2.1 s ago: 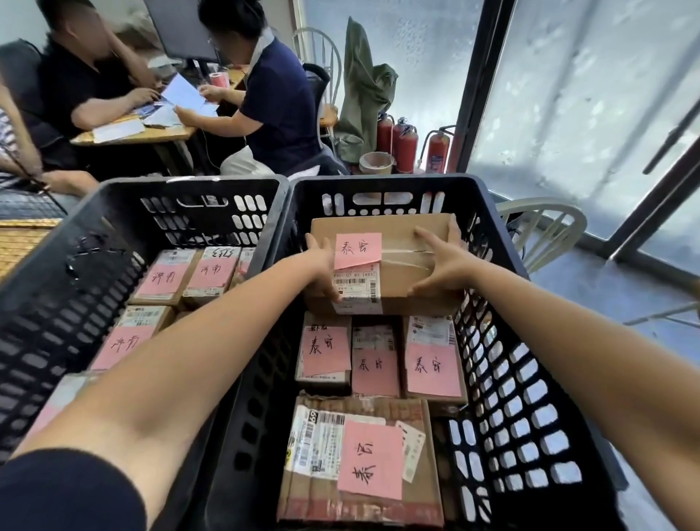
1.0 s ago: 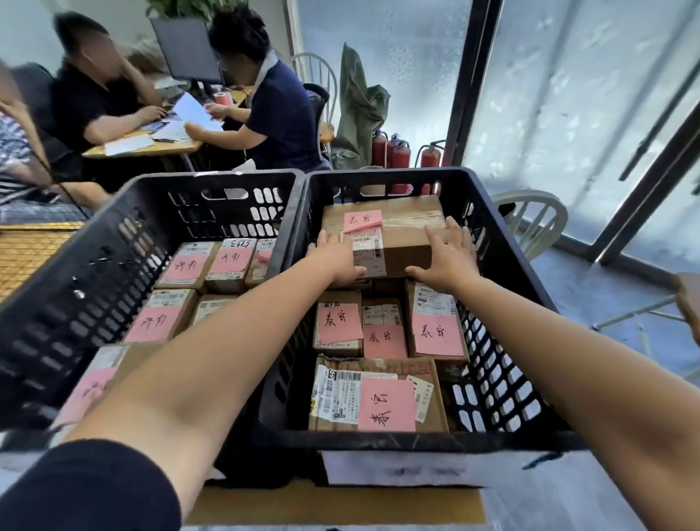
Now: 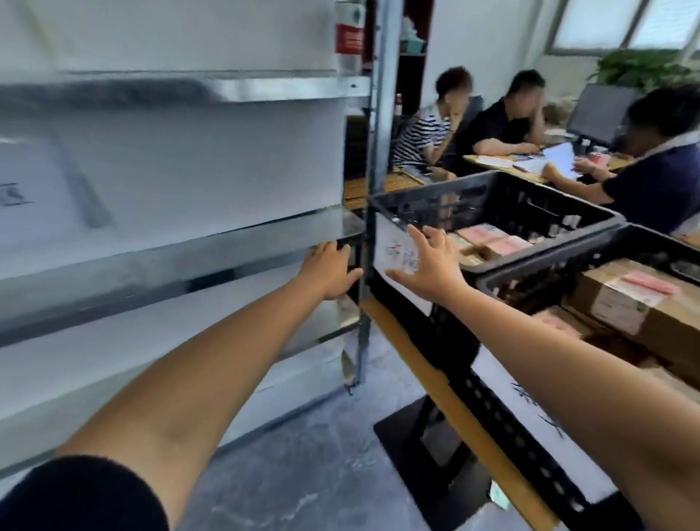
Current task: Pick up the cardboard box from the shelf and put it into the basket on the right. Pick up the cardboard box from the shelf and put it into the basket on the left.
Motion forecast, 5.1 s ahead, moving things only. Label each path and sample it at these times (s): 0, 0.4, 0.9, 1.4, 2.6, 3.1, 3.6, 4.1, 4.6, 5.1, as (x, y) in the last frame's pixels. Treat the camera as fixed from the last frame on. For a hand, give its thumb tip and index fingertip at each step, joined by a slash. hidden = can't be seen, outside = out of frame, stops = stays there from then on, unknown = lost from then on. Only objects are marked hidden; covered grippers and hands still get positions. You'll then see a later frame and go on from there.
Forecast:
cardboard box with blue note: hidden outside outside outside outside outside outside outside (142, 287) (310, 251)
left hand: (360, 267)/(344, 247) (122, 297)/(106, 273) outside outside outside outside outside outside (114, 289)/(122, 276) (285, 249)/(292, 235)
right hand: (385, 267)/(410, 224) (158, 288)/(184, 238) outside outside outside outside outside outside (149, 302)/(182, 271) (311, 266)/(351, 246)

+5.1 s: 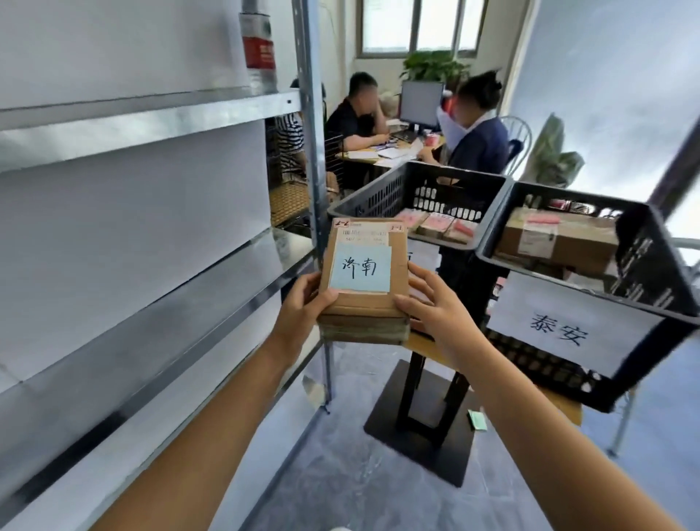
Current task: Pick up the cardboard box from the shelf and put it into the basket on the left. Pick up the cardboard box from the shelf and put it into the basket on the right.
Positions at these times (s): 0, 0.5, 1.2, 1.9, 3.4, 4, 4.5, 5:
cardboard box with blue note: (365, 279) (403, 177) (431, 172) (413, 193) (411, 190) (412, 200) (412, 200) hidden
left hand: (338, 287)/(330, 270) (382, 180)/(380, 172) (416, 171)/(413, 167) (407, 195)/(405, 190) (414, 208)/(408, 201) (368, 209)/(352, 199) (192, 300)/(158, 291) outside
right hand: (390, 292)/(402, 259) (422, 187)/(434, 170) (445, 176)/(455, 171) (412, 203)/(431, 197) (419, 211)/(434, 192) (392, 208)/(395, 185) (236, 286)/(226, 248) outside

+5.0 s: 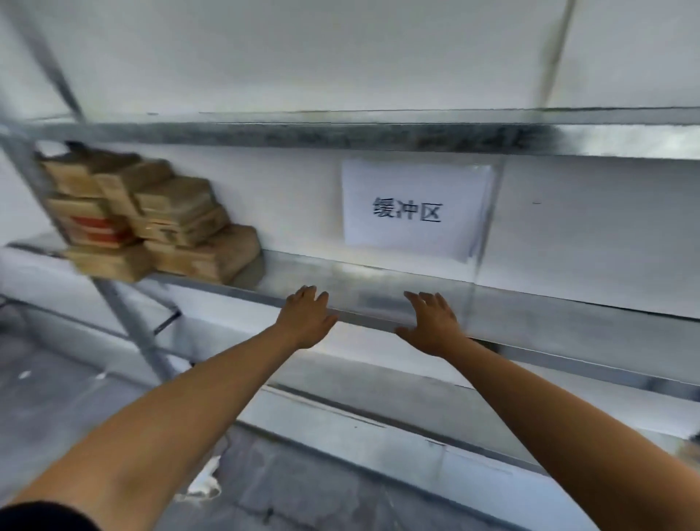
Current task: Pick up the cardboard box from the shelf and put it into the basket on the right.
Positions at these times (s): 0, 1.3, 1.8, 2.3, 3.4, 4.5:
small taped cardboard box with pink note: (175, 199) (175, 199) (175, 194) (164, 178) (239, 232) outside
left hand: (337, 311)/(325, 290) (162, 210)/(148, 197) (172, 190)/(164, 187) (166, 194)/(145, 170) (217, 216)/(231, 225) (696, 526)/outside
right hand: (393, 325)/(408, 288) (191, 214)/(203, 197) (173, 190)/(186, 185) (166, 187)/(187, 170) (263, 223)/(257, 229) outside

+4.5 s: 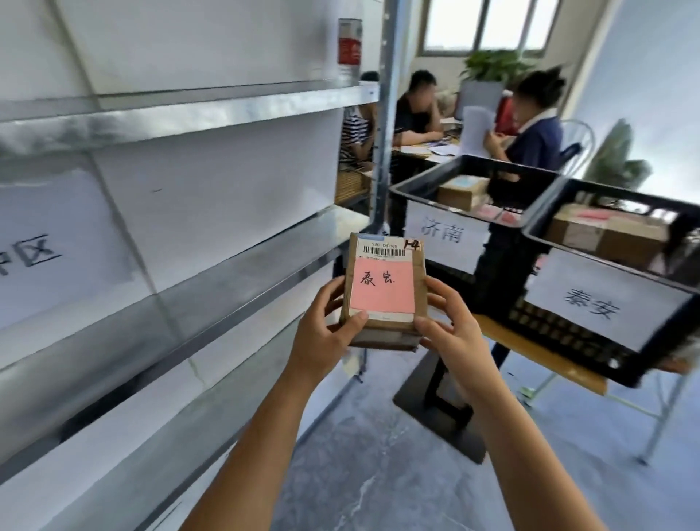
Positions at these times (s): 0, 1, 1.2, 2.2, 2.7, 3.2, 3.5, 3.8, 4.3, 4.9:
small taped cardboard box with pink note: (385, 290) (541, 206) (596, 192) (587, 253) (594, 263) (598, 265) (586, 272) stops
left hand: (368, 310)/(353, 273) (523, 207)/(525, 183) (579, 193)/(575, 173) (578, 252)/(578, 241) (583, 260)/(585, 250) (585, 259)/(589, 251) (576, 268)/(574, 260) (576, 271)/(572, 258) (578, 272)/(572, 256) (575, 225)/(568, 215)
right hand: (411, 313)/(420, 274) (559, 219)/(578, 197) (612, 202)/(633, 180) (602, 259)/(609, 247) (606, 266)/(615, 253) (607, 266)/(617, 253) (596, 276)/(605, 263) (596, 276)/(611, 264) (596, 277)/(614, 264) (586, 241)/(601, 224)

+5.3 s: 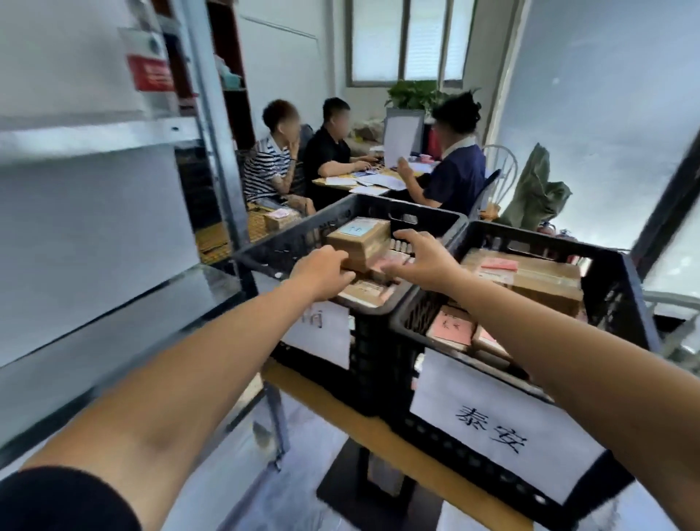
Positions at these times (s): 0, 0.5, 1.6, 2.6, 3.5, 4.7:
left hand: (356, 270)/(346, 257) outside unknown
right hand: (379, 267)/(392, 234) outside unknown

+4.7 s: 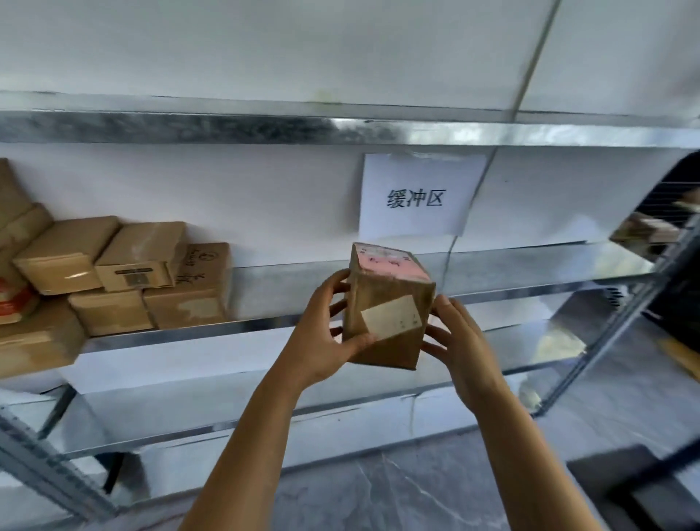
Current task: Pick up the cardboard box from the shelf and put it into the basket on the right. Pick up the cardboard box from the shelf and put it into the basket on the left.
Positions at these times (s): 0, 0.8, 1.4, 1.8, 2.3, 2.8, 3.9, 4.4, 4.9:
tall cardboard box with pink note: (387, 305) outside outside outside outside outside outside outside outside
left hand: (380, 331)/(357, 270) outside outside outside outside outside outside outside outside
right hand: (436, 298)/(417, 302) outside outside outside outside outside outside outside outside

